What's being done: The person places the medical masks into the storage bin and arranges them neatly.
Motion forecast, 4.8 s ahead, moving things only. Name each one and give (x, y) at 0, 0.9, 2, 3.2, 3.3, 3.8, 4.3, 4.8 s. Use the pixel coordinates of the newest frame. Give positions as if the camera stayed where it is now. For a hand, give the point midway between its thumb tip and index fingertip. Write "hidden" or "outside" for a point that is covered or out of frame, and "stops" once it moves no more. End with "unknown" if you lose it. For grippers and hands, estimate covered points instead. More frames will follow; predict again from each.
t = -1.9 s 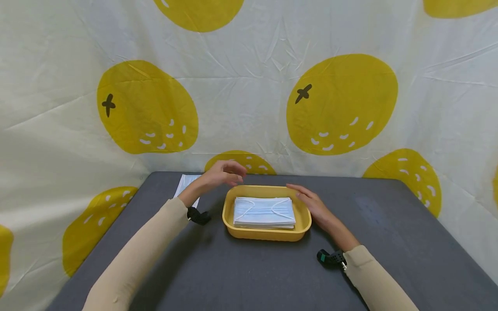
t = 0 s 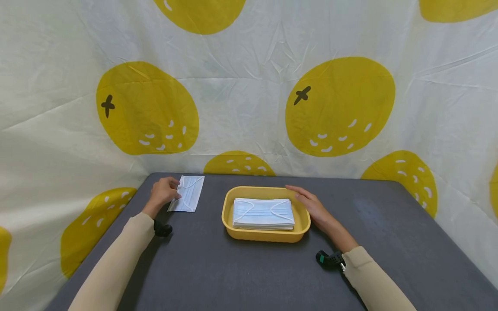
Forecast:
light blue medical mask: (187, 194) (185, 195) (198, 183) (227, 179) (230, 179) (242, 182) (253, 188) (262, 196)
left hand: (182, 190) (184, 190) (198, 180) (228, 173) (230, 173) (243, 175) (256, 180) (265, 186)

